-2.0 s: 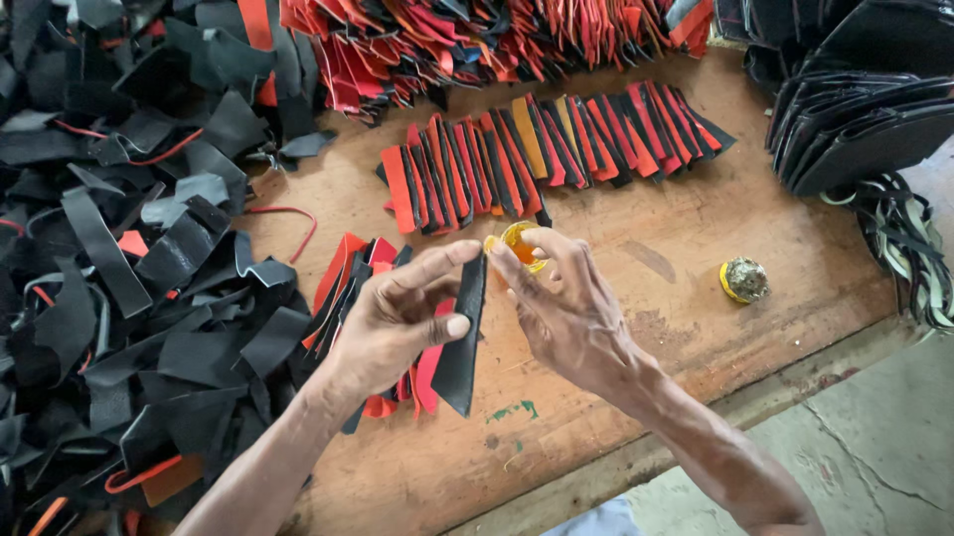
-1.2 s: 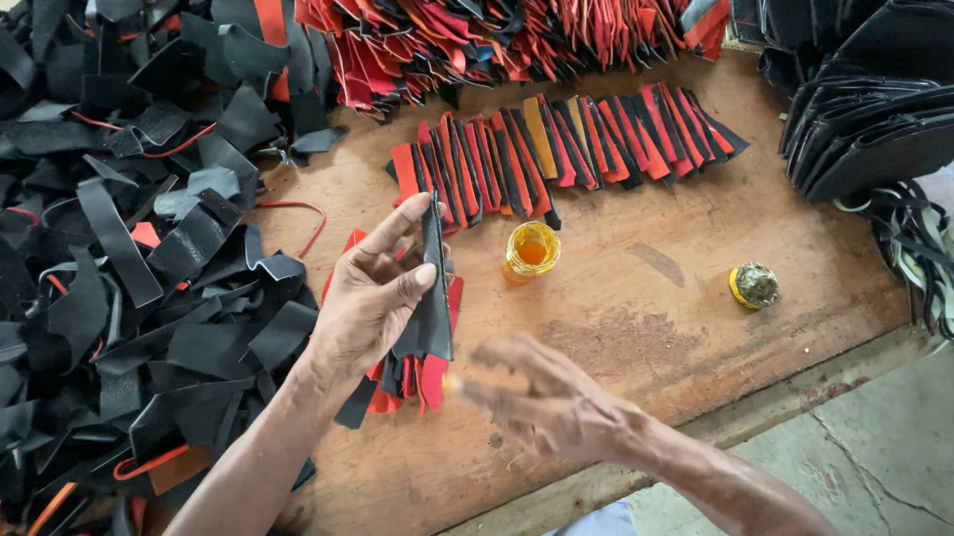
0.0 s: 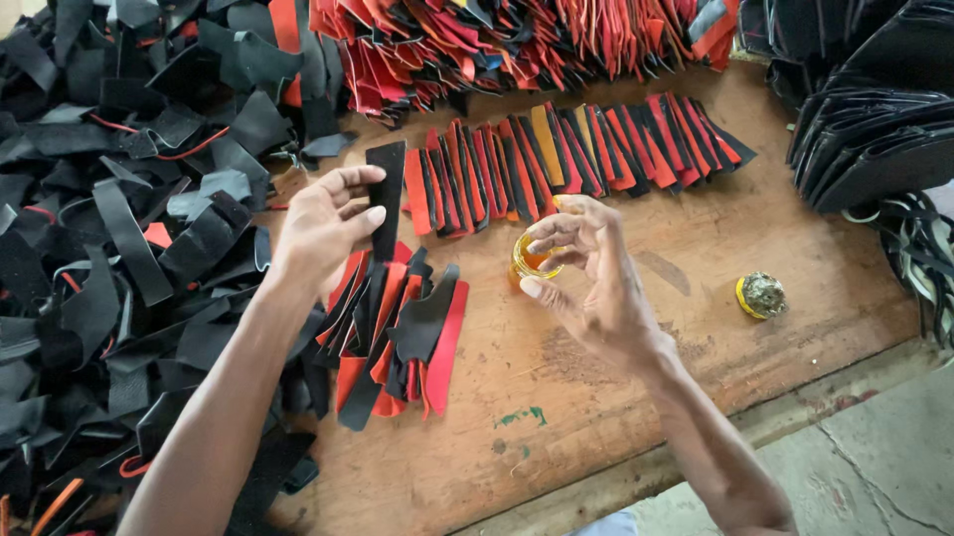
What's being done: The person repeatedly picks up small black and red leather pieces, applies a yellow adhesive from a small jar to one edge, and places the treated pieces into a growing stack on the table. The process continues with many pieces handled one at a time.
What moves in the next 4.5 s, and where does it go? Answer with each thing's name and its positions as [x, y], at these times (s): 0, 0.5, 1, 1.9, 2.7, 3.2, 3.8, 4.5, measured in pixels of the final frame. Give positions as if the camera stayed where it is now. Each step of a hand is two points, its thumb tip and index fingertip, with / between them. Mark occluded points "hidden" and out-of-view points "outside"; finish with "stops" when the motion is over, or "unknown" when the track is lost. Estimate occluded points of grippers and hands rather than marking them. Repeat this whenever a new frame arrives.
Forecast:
black leather strip: [385, 197] [404, 180] [405, 180] [398, 189] stops
crimson red leather strip: [446, 345] [446, 345] [446, 345] [446, 345] [443, 377] [460, 333] [464, 340] [443, 291]
left hand: [385, 213]/[379, 178] [405, 194]/[393, 162] [409, 205]/[390, 167] [418, 280]/[412, 268] [444, 339]/[476, 304] [466, 309]/[464, 277] [458, 311]/[464, 270] [432, 298]/[431, 215]
right hand: [524, 279]/[562, 197] [548, 280]/[572, 211] [566, 268]/[595, 206] [572, 319]/[555, 253] [568, 310]/[556, 259] [552, 341]/[564, 260] [493, 364]/[490, 241] [484, 410]/[465, 351]

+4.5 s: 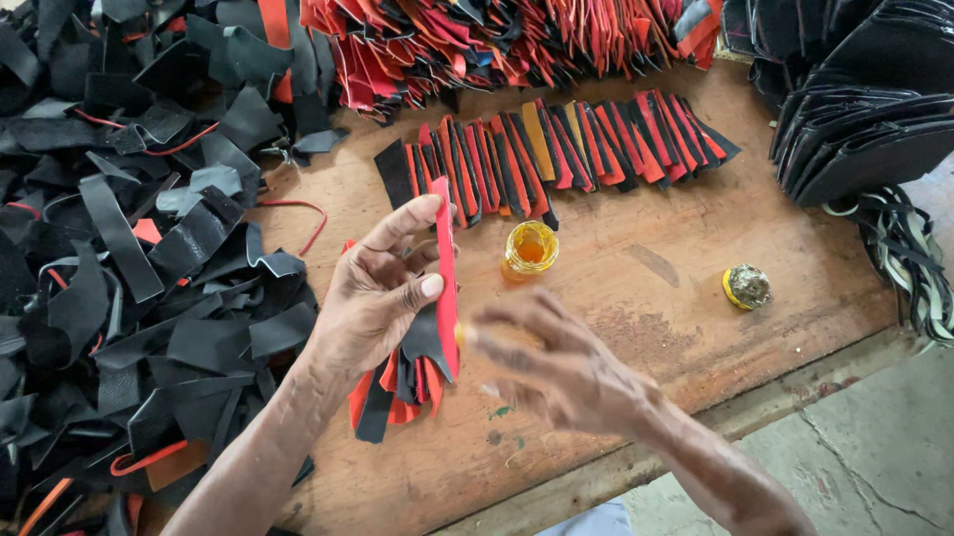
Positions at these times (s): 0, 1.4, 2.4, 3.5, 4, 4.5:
crimson red leather strip: [446, 280] [471, 304] [375, 151] [399, 183] stops
wide contoured black leather piece: [423, 335] [423, 335] [423, 335] [423, 335] [423, 335] [453, 315]
left hand: [435, 287]/[433, 206] [456, 305]/[465, 231] [361, 194]/[359, 153] [398, 212]/[394, 197] [445, 310]/[429, 280] [450, 302]/[455, 280]
right hand: [485, 399]/[467, 340] [504, 298]/[474, 247] [501, 369]/[465, 342] [500, 374]/[464, 346] [572, 308]/[558, 256] [552, 285]/[534, 256]

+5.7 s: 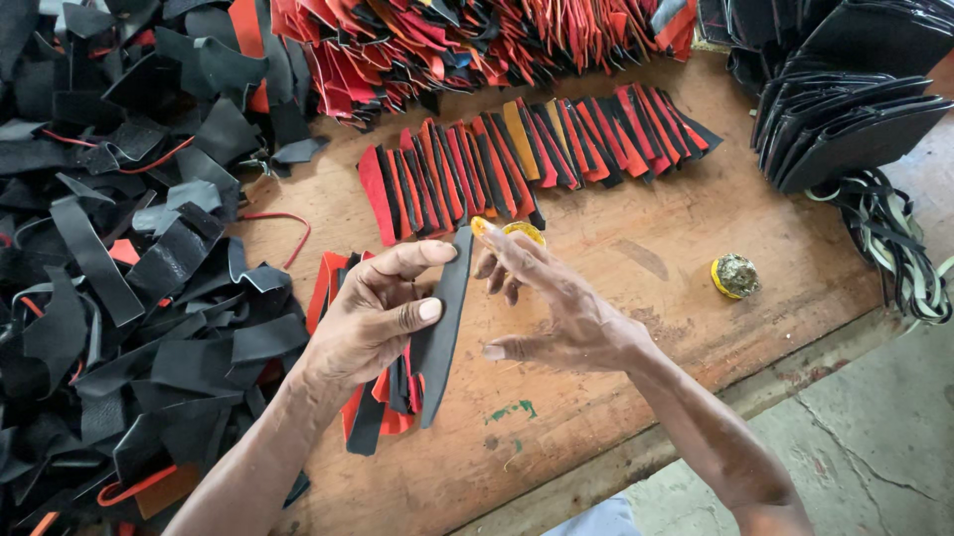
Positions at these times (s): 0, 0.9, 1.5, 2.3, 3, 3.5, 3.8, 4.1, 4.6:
wide contoured black leather piece: [441, 328] [413, 269] [423, 292] [441, 334] [332, 186] [364, 171] [368, 177] [364, 185] [355, 188]
left hand: [435, 307]/[447, 252] [411, 274]/[406, 199] [420, 286]/[425, 221] [435, 323]/[451, 254] [321, 196]/[326, 192] [338, 188]/[354, 178] [341, 196]/[358, 188] [338, 208]/[357, 200] [438, 315]/[421, 293]
right hand: [486, 360]/[481, 222] [471, 395]/[455, 331] [479, 329]/[447, 282] [485, 282]/[483, 201] [481, 378]/[449, 342] [479, 384]/[449, 341] [477, 385]/[448, 340] [475, 383]/[445, 337] [546, 310]/[531, 259]

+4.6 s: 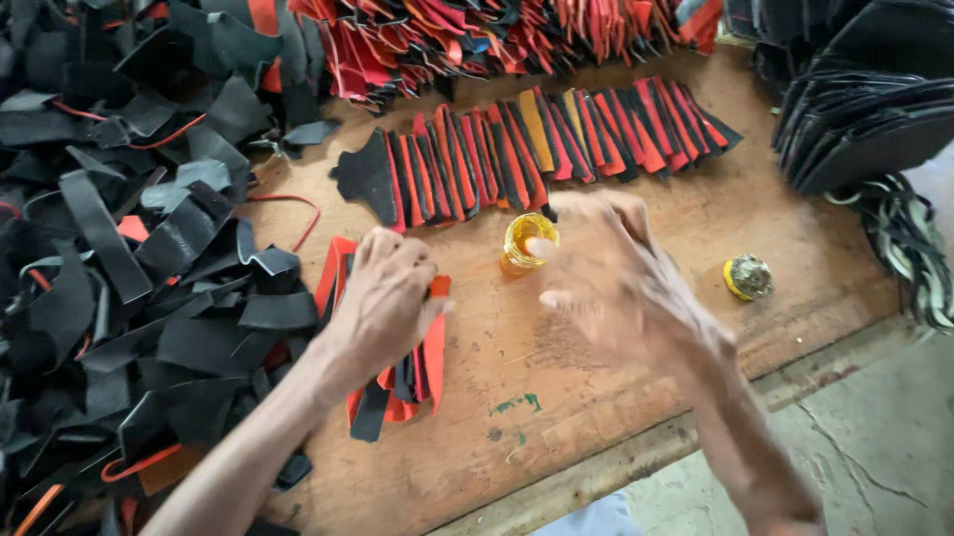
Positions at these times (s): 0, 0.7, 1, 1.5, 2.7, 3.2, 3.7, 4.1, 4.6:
orange-red leather strip: [435, 339] [455, 296] [458, 313] [469, 342] [437, 265] [431, 255] [435, 263] [447, 272] [442, 272]
left hand: [441, 306]/[425, 284] [447, 282]/[447, 264] [449, 293]/[445, 254] [452, 307]/[459, 261] [434, 299]/[430, 218] [422, 278]/[424, 219] [423, 277]/[430, 221] stops
right hand: [551, 304]/[538, 252] [565, 288]/[545, 238] [612, 307]/[676, 223] [499, 367]/[495, 238] [477, 386]/[456, 306] [551, 297]/[534, 248] [552, 300]/[532, 256] [544, 292]/[530, 245] [570, 275]/[605, 171]

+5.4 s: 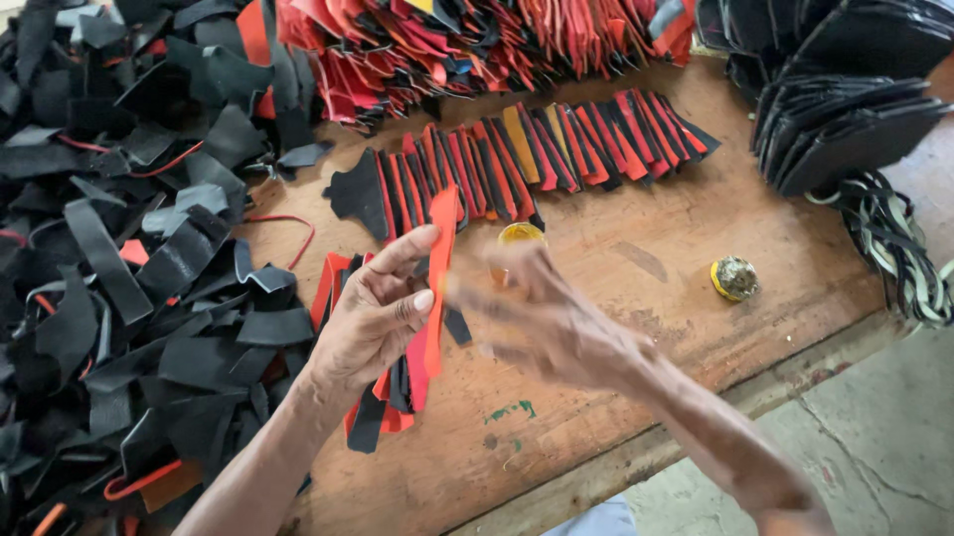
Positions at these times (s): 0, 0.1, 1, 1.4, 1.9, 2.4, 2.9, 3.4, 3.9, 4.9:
orange-red leather strip: [440, 278] [427, 268] [435, 265] [424, 266] [426, 272] [457, 296] [327, 239] [335, 185] [359, 192] [352, 193]
left hand: [428, 298]/[434, 231] [422, 293]/[425, 228] [427, 318]/[431, 224] [421, 313]/[422, 217] [421, 312]/[423, 214] [433, 343]/[451, 237] [328, 252]/[335, 235] [336, 199]/[334, 172] [357, 210]/[354, 181] [428, 306]/[419, 266]
right hand: [476, 348]/[442, 288] [504, 346]/[465, 314] [555, 292]/[564, 242] [472, 410]/[444, 320] [461, 414]/[423, 372] [498, 303]/[459, 274] [522, 264]/[552, 192] [533, 276]/[549, 215] [531, 283]/[552, 220] [539, 307]/[523, 256]

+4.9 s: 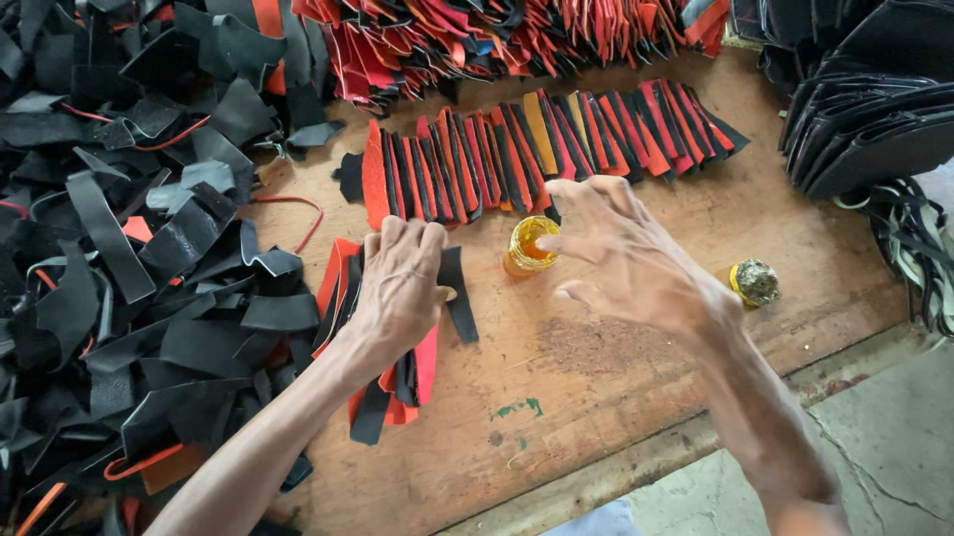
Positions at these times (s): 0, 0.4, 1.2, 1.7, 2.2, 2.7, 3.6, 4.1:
tapered dark gray leather strip: [456, 293] [471, 275] [477, 312] [458, 298] [441, 260] [449, 268] [367, 164] [376, 171]
left hand: [444, 292]/[437, 252] [468, 283]/[447, 255] [464, 301]/[473, 255] [446, 285]/[454, 234] [432, 283]/[428, 202] [444, 292]/[442, 205] [348, 184]/[359, 176] [349, 193]/[367, 185]
right hand: [559, 300]/[546, 247] [560, 293]/[545, 242] [514, 364]/[524, 243] [492, 360]/[483, 234] [484, 371]/[465, 313] [497, 338]/[461, 313] [572, 259]/[620, 193] [561, 267]/[596, 198]

